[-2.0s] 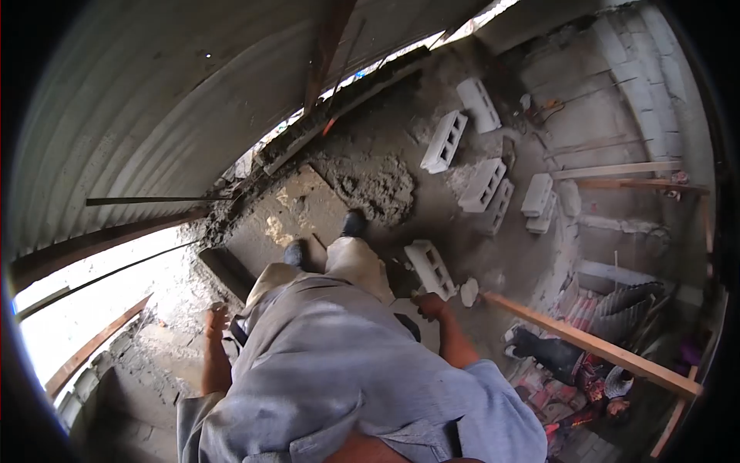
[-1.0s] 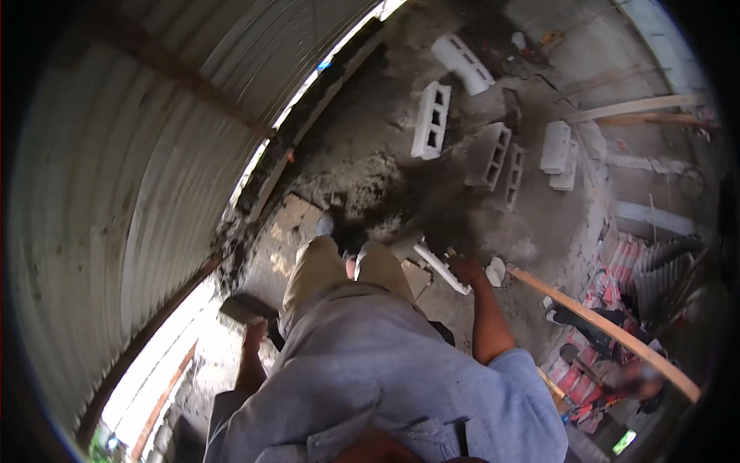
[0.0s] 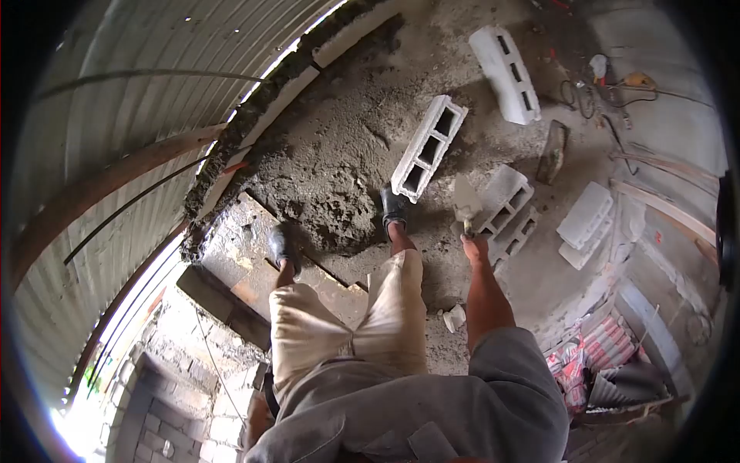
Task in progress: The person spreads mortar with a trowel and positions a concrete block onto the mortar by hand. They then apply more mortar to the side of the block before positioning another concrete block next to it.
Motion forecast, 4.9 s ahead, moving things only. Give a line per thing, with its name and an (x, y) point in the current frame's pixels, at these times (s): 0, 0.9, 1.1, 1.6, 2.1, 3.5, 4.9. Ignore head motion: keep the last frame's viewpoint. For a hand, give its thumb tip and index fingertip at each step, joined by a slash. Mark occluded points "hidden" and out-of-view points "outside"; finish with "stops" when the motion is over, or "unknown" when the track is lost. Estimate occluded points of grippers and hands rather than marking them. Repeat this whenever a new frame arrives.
hollow concrete block: (429, 148) (441, 159) (445, 190) (315, 324) (173, 415) (123, 357) (163, 269)
left hand: (269, 393)/(266, 387) (322, 427)/(323, 426) (311, 412)/(313, 408) (264, 352)/(268, 342) (188, 407)/(176, 393) (130, 357)/(128, 346) (163, 273)/(168, 271)
right hand: (459, 229)/(467, 233) (450, 159)/(458, 166) (455, 193)/(464, 184) (329, 320)/(327, 310) (159, 430)/(154, 423) (109, 362)/(109, 359) (158, 267)/(156, 262)

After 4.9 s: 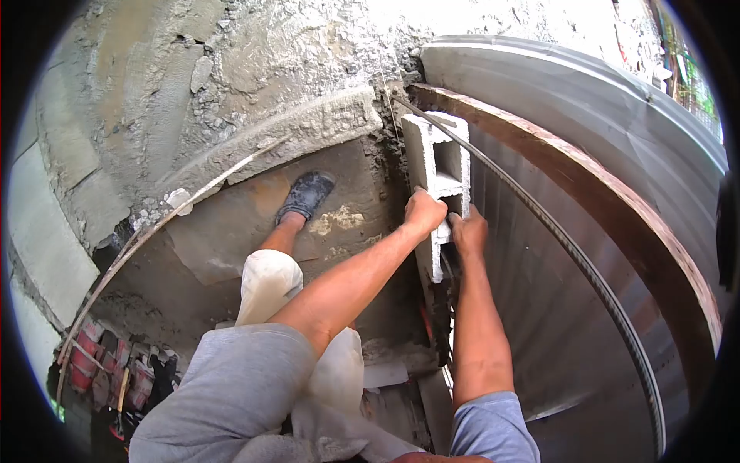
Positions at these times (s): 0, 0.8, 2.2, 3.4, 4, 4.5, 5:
hollow concrete block: (438, 183) (439, 188) (423, 166) stops
left hand: (436, 201)/(424, 195) (430, 189)/(421, 193) (423, 197)/(413, 186) (424, 197)/(410, 188) (422, 179)/(399, 158) (422, 176)/(406, 156) (423, 170)/(397, 147)
right hand: (453, 211)/(462, 206) (456, 210)/(464, 205) (435, 189)/(442, 182) stops

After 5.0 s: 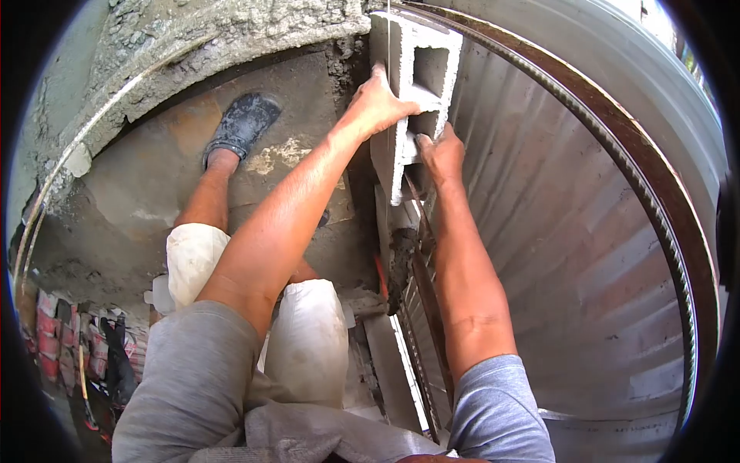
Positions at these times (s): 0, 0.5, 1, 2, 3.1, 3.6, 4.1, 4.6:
left hand: (418, 105)/(382, 66) (418, 108)/(382, 63) (414, 79)/(384, 66) (407, 90)/(385, 67) (409, 113)/(374, 59) (414, 102)/(367, 58) (404, 100)/(373, 61) (405, 101)/(365, 62)
right hand: (422, 133)/(435, 123) (423, 134)/(430, 123) (422, 133)/(429, 122) (418, 125)/(430, 112) (418, 125)/(427, 115) (424, 116)/(450, 99) (429, 112)/(440, 101) (439, 74)/(423, 82)

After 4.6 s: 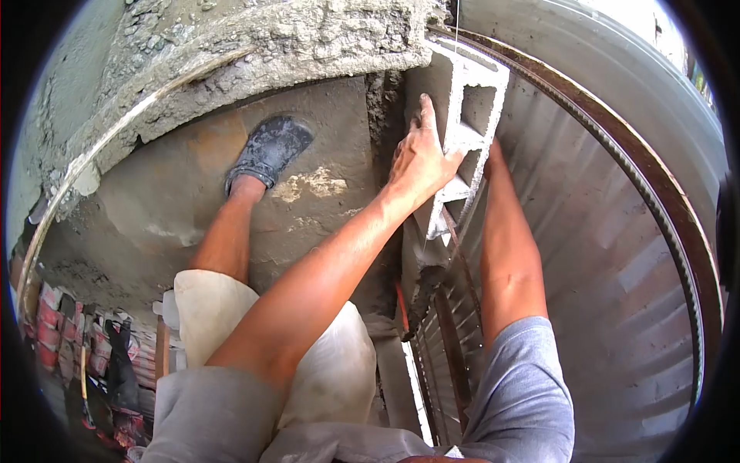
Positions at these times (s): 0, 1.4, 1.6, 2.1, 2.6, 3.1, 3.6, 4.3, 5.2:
hollow concrete block: (458, 133) (443, 141) stops
left hand: (459, 145)/(415, 96) (251, 408)/(228, 384) (241, 397)/(218, 371) (205, 403)/(176, 380) (312, 409)/(295, 394) (362, 417)/(345, 405) (325, 415)/(303, 397) (251, 403)/(231, 364) (384, 304)/(360, 254)
right hand: (481, 109)/(462, 115) (431, 422)/(431, 413) (413, 418)/(412, 412) (418, 421)/(419, 411) (405, 399)/(403, 395) (417, 400)/(415, 393) (408, 404)/(406, 400) (408, 430)/(407, 420) (505, 256)/(506, 241)

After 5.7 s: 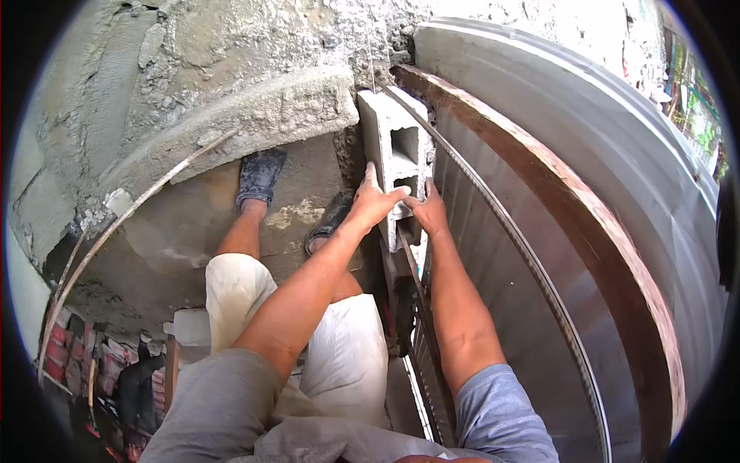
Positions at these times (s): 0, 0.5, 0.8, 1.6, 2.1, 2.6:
left hand: (405, 188)/(369, 160) (391, 183)/(366, 160) (395, 188)/(375, 165) (385, 183)/(375, 167) (390, 183)/(372, 166) (393, 182)/(377, 164)
right hand: (407, 194)/(428, 173) (408, 190)/(412, 179) stops

